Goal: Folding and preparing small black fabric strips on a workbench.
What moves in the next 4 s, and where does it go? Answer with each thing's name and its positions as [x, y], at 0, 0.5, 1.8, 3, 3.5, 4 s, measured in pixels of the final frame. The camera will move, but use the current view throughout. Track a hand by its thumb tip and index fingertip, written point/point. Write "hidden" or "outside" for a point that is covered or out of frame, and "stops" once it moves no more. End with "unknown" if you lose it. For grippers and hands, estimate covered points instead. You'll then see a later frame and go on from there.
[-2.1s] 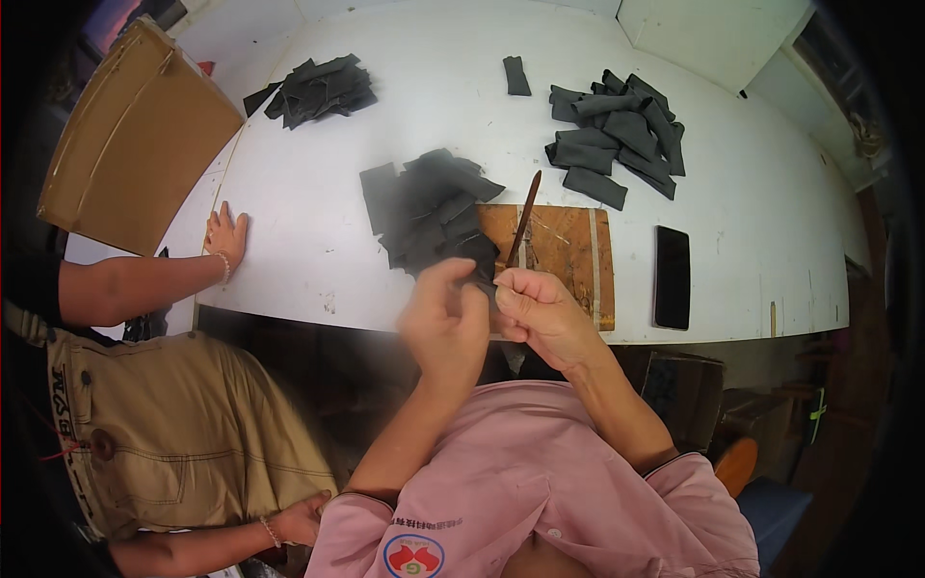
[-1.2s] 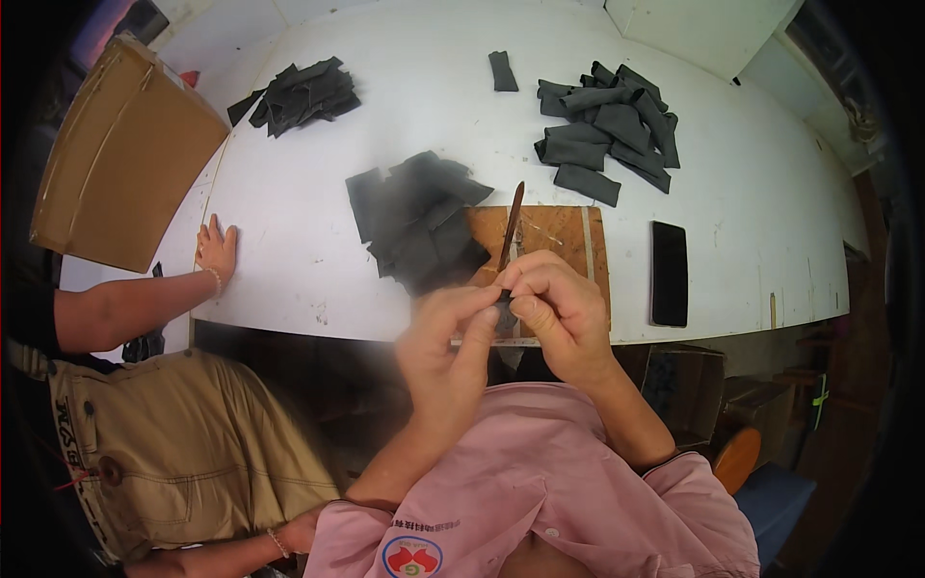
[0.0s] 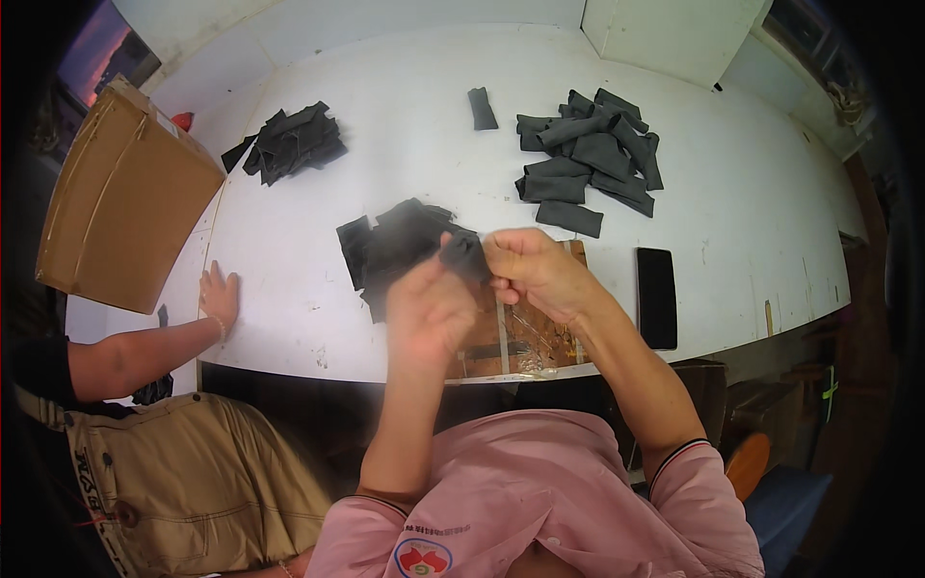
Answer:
black fabric sleeve: [464, 256] [486, 286] [493, 267] [485, 272] [464, 282] [464, 285]
left hand: [432, 256]/[436, 246] [468, 288]/[470, 269] [513, 278]/[510, 267] [500, 277]/[498, 265] [429, 263]/[442, 249] [438, 264]/[446, 256]
right hand: [481, 248]/[490, 273] [485, 264]/[487, 284] [500, 286]/[509, 287] [485, 296]/[501, 290] [481, 302]/[505, 301] [477, 308]/[508, 307]

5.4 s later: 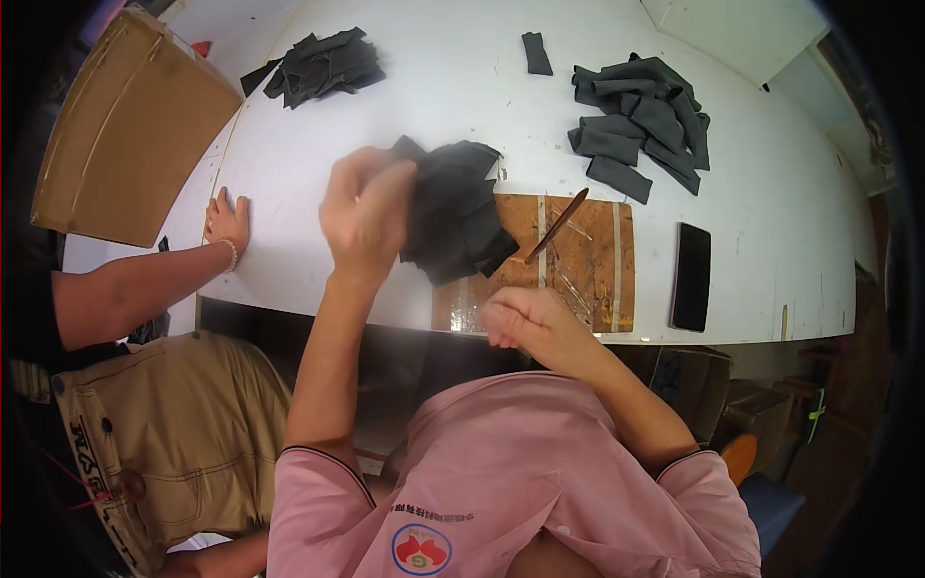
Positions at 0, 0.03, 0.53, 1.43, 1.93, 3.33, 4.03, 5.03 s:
black fabric sleeve: [423, 195] [438, 207] [536, 268] [605, 303] [566, 317] [553, 365] [586, 324] [539, 204]
left hand: [400, 177]/[405, 165] [408, 193]/[415, 182] [503, 324]/[488, 276] [547, 323]/[539, 308] [547, 332]/[547, 322] [539, 359]/[563, 294] [550, 304]/[537, 280] [494, 194]/[519, 171]
right hand: [487, 316]/[490, 328] [487, 311]/[485, 327] [542, 254]/[527, 261] [592, 293]/[574, 308] [568, 334]/[579, 317] [572, 318]/[567, 330] [587, 307]/[593, 309] [556, 176]/[554, 220]

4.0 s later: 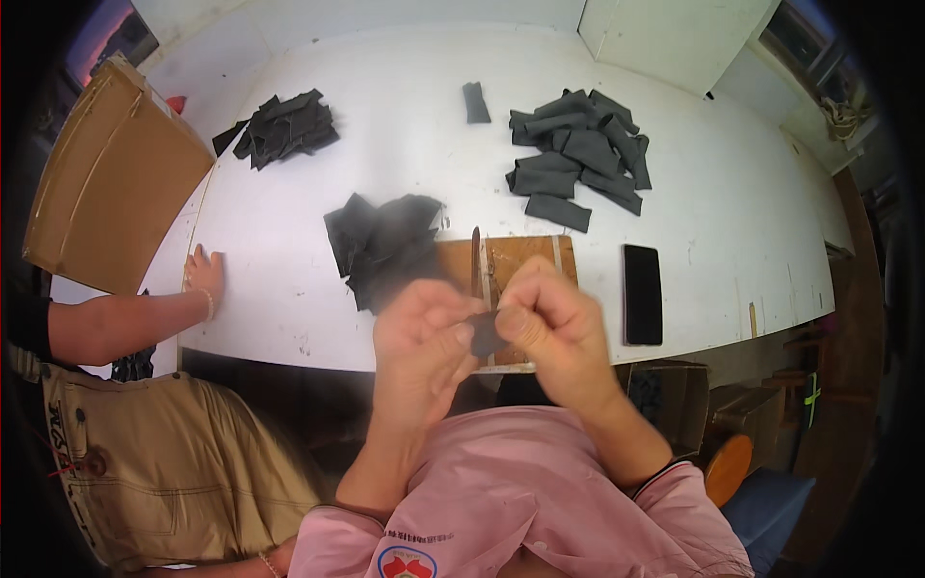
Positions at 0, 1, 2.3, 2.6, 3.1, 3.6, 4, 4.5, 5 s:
black fabric sleeve: [487, 332] [451, 243] [490, 262] [481, 269] [450, 269] [477, 266] [612, 89] [559, 116] [559, 116]
black fabric sleeve: hidden hidden hidden hidden hidden hidden hidden [366, 240] [455, 361]
left hand: [462, 322]/[449, 302] [420, 235]/[439, 212] [501, 273]/[496, 254] [497, 262]/[487, 258] [390, 237]/[409, 228] [448, 247]/[453, 228] [340, 204]/[327, 201] [343, 243]/[327, 225] [403, 329]/[428, 308]
right hand: [493, 319]/[504, 322] [465, 212]/[471, 251] [469, 286]/[485, 282] [469, 287]/[483, 286] [456, 289]/[487, 286] [467, 290]/[480, 285] [528, 137]/[511, 174] [450, 347]/[462, 318] [467, 349]/[473, 344]

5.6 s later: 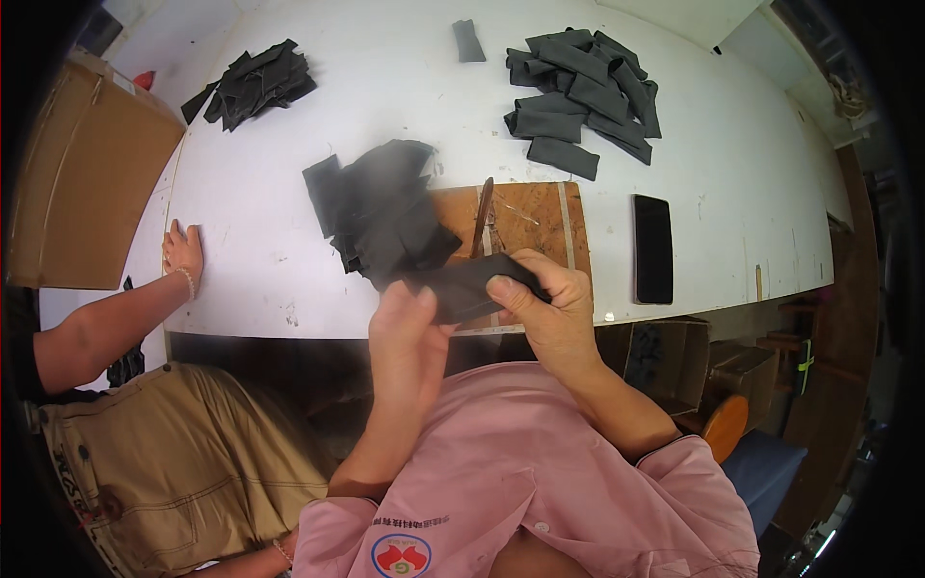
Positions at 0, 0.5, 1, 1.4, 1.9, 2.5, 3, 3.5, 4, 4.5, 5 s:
black fabric sleeve: [474, 288] [488, 287] [487, 267] [471, 284] [471, 275] [482, 288] [482, 268] [481, 284] [506, 280] [529, 251] [439, 177]
left hand: [426, 291]/[429, 271] [478, 300]/[473, 302] [463, 292]/[459, 292] [461, 303]/[460, 299] [464, 299]/[453, 270] [464, 306]/[450, 270] [487, 297]/[480, 273] [470, 291]/[453, 268] [492, 294]/[493, 257] [475, 244]/[483, 181] [413, 178]/[420, 141]
right hand: [490, 280]/[487, 278] [496, 291]/[503, 285] [484, 341]/[504, 276] [495, 303]/[490, 291] [486, 289]/[486, 277] [489, 262]/[491, 280] [490, 280]/[506, 271] [495, 275]/[507, 264] [517, 277]/[537, 269] [550, 193]/[554, 211] [483, 158]/[491, 193]

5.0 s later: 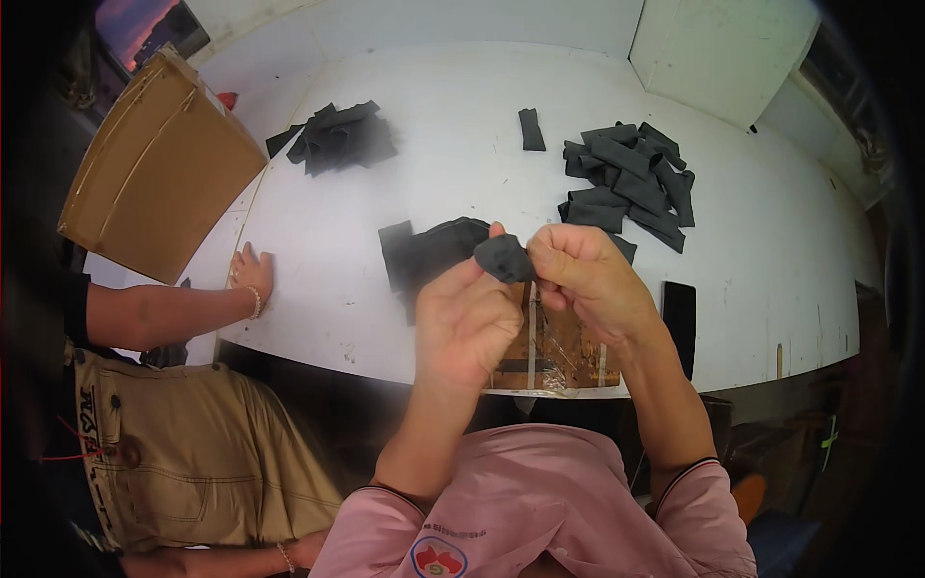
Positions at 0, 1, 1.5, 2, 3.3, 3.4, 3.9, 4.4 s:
black fabric sleeve: [503, 259] [544, 303] [523, 300] [518, 293] [542, 297] [550, 303] [522, 296] [519, 299]
left hand: [482, 257]/[491, 228] [521, 313]/[516, 282] [512, 305]/[506, 274] [502, 305]/[502, 290] [547, 293]/[547, 279] [548, 302]/[556, 286] [500, 276]/[514, 265] [503, 275]/[513, 268]
right hand: [538, 249]/[541, 276] [539, 281]/[536, 298] [532, 286]/[529, 304] [519, 318]/[539, 301] [521, 316]/[531, 313] [525, 311]/[534, 308] [520, 317]/[543, 306] [519, 324]/[550, 318]

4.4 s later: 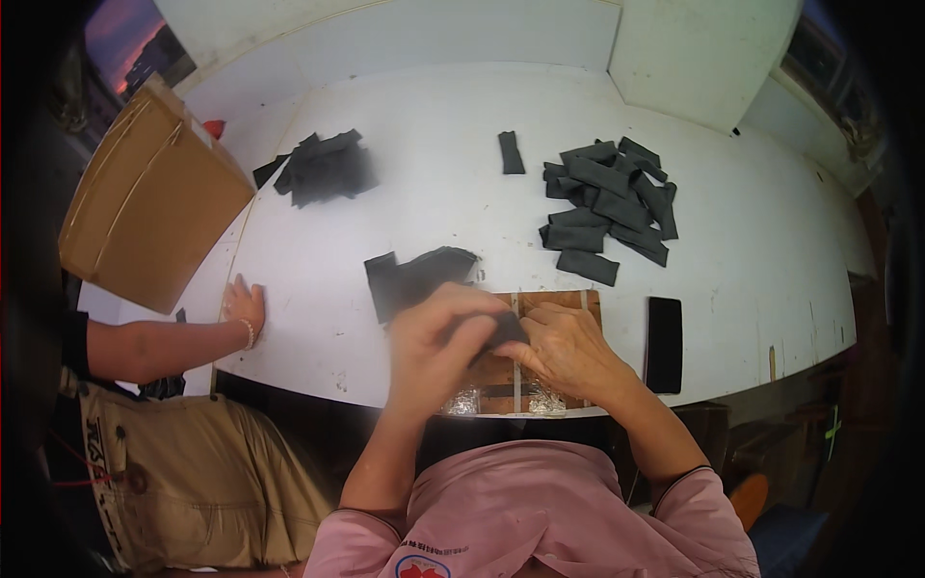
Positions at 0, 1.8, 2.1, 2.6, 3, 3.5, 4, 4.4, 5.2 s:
black fabric sleeve: [499, 331] [513, 320] [516, 317] [516, 319] [519, 315] [524, 315] [523, 311] [525, 312] [643, 174]
left hand: [480, 312]/[490, 304] [502, 334]/[495, 332] [504, 342]/[504, 332] [506, 343]/[487, 347] [509, 342]/[501, 339] [512, 344]/[499, 345] [514, 340]/[493, 351] [512, 347]/[498, 353] [421, 311]/[403, 278]

